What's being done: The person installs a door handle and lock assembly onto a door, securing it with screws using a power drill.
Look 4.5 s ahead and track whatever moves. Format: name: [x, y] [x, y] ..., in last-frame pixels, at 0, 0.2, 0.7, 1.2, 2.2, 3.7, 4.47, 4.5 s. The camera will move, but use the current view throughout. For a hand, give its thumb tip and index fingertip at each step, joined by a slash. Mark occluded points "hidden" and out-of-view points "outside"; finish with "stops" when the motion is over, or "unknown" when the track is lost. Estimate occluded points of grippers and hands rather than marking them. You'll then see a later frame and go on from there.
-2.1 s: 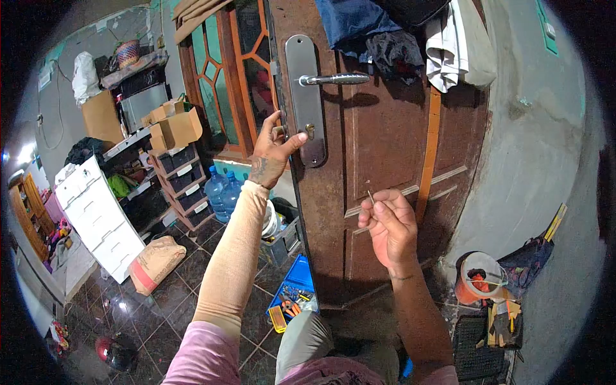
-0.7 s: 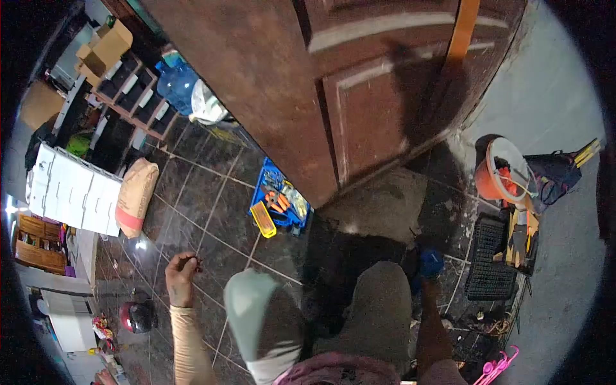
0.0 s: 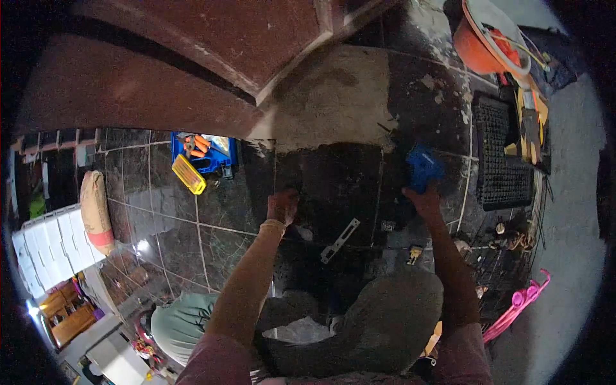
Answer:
blue cordless drill: [424, 168] [427, 169] [437, 173] hidden hidden hidden hidden hidden
left hand: [292, 194]/[295, 190] [277, 192]/[275, 190] [272, 202]/[270, 196] unknown
right hand: [404, 190]/[419, 179] [413, 189]/[421, 184] [427, 194]/[426, 187] unknown

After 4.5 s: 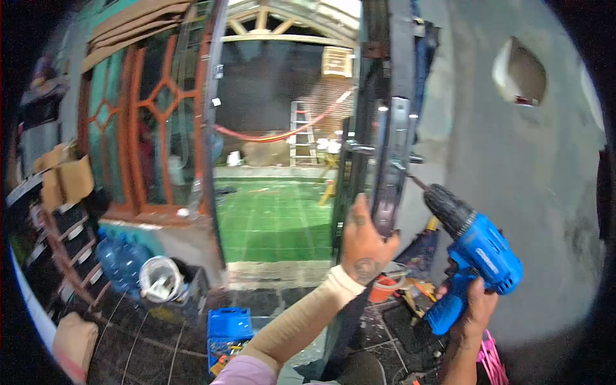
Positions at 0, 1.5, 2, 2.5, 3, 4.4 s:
blue cordless drill: [481, 252] [471, 329] [468, 331] [468, 330] [473, 324] [478, 320]
brown wooden door: [383, 188] [403, 199] [406, 201] [405, 204] [398, 206] [397, 205]
small silver screw: [402, 170] [420, 242] [424, 243] stops
left hand: [391, 229]/[361, 192] [432, 246]/[402, 204] [434, 247]/[405, 206] [431, 247]/[407, 205] [423, 250]/[405, 205] [428, 248]/[405, 205]
right hand: [480, 279]/[470, 256] [441, 350]/[457, 336] [436, 353]/[450, 343] [432, 356]/[454, 337] [437, 348]/[454, 329] [443, 345]/[463, 319]

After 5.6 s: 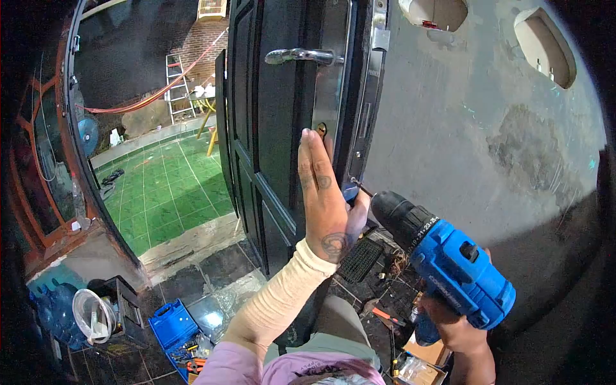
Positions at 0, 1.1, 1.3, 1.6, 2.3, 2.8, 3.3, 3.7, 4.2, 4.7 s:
blue cordless drill: [456, 269] [458, 256] [442, 245] [399, 236] [329, 262] [337, 267] [337, 269] [337, 289] [318, 290] [312, 273]
brown wooden door: [294, 140] [284, 139] [264, 137] [207, 161] [171, 182] [171, 209] [166, 273] stops
small silver screw: [353, 180] [332, 185] hidden hidden hidden hidden hidden hidden hidden hidden
long silver screw: hidden hidden hidden hidden hidden hidden hidden hidden [262, 293] [237, 271]
left hand: [355, 186]/[310, 133] [334, 193]/[306, 144] [311, 202]/[311, 168] [228, 212]/[178, 197] [136, 197]/[94, 200] [132, 200]/[85, 199] [251, 347]/[249, 347] [272, 352]/[267, 353] [247, 296]/[249, 294] [225, 275]/[229, 270]
right hand: [417, 308]/[435, 274] [447, 279]/[440, 255] [434, 265]/[423, 245] [397, 255]/[380, 241] [327, 268]/[323, 263] [337, 268]/[329, 271] [336, 267]/[335, 274] [335, 290]/[338, 290] [322, 296]/[317, 295] [322, 281]/[298, 283]

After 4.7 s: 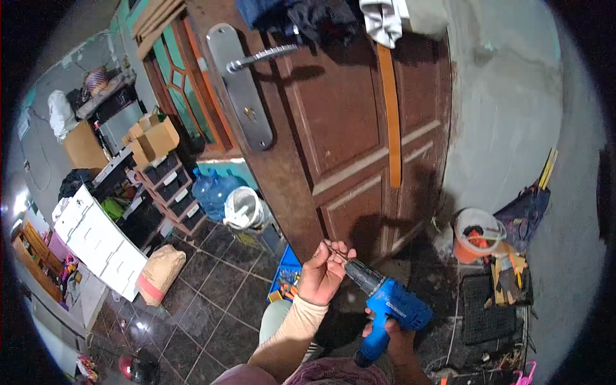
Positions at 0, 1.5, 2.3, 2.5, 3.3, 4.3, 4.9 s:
blue cordless drill: [395, 305] [354, 62] outside outside outside outside outside
brown wooden door: [342, 130] [320, 102] [311, 99] [313, 104] [319, 100] [326, 97] [326, 99]
long silver screw: [332, 249] [227, 13] [182, 20] [178, 18] [162, 17] [146, 16] [152, 16]
left hand: [320, 245]/[326, 244] [241, 82]/[215, 69] [234, 75]/[212, 58] [234, 74]/[213, 64] [233, 71]/[213, 65] [237, 72]/[216, 69] [235, 73]/[218, 65]
right hand: [387, 321]/[380, 302] [326, 85]/[333, 75] [270, 30]/[296, 25] [269, 24]/[300, 18] [233, 4]/outside outside outside

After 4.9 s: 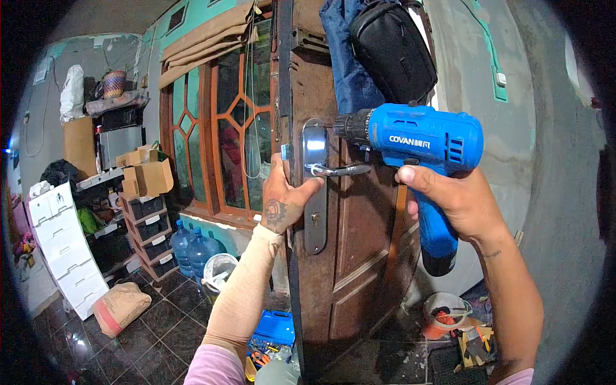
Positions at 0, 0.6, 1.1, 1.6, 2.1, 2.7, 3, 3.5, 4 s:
blue cordless drill: [421, 138] [422, 133] [422, 133] [421, 132] [419, 132] [415, 131] [414, 132] [406, 135] [405, 136]
right hand: [402, 173]/[403, 164] [406, 167]/[407, 165] [403, 168]/[407, 163] [401, 167]/[405, 163] [399, 168]/[404, 163] [396, 166]/[401, 163] [395, 164]/[401, 164] [385, 169]/[393, 165] [392, 170]/[396, 157]

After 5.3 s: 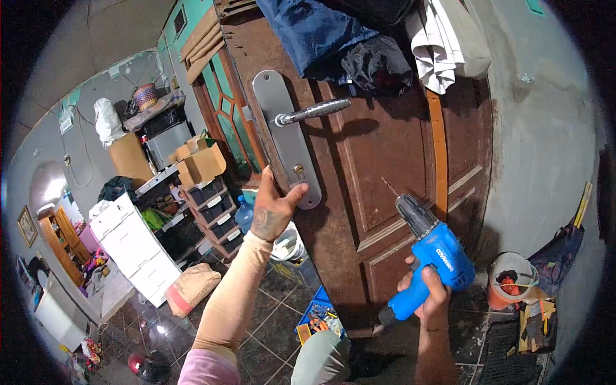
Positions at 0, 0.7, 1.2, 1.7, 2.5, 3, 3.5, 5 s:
blue cordless drill: [440, 258] [420, 235] [405, 228] [414, 231] [408, 231] [398, 231] [478, 327] hidden
brown wooden door: [371, 173] [360, 172] [356, 161] [365, 166] [363, 167] [360, 164] [383, 250] [379, 197]
left hand: [307, 187]/[289, 164] [303, 194]/[287, 163] [307, 198]/[287, 167] [307, 196]/[303, 175] [304, 191]/[301, 176] [300, 188]/[296, 169] [305, 185]/[302, 174] [318, 198]/[310, 180]
right hand: [427, 268]/[420, 251] [392, 237]/[374, 218] [362, 211]/[352, 196] [363, 217]/[364, 198] [361, 216]/[357, 200] [347, 210]/[349, 198] [464, 324]/[464, 322] unknown

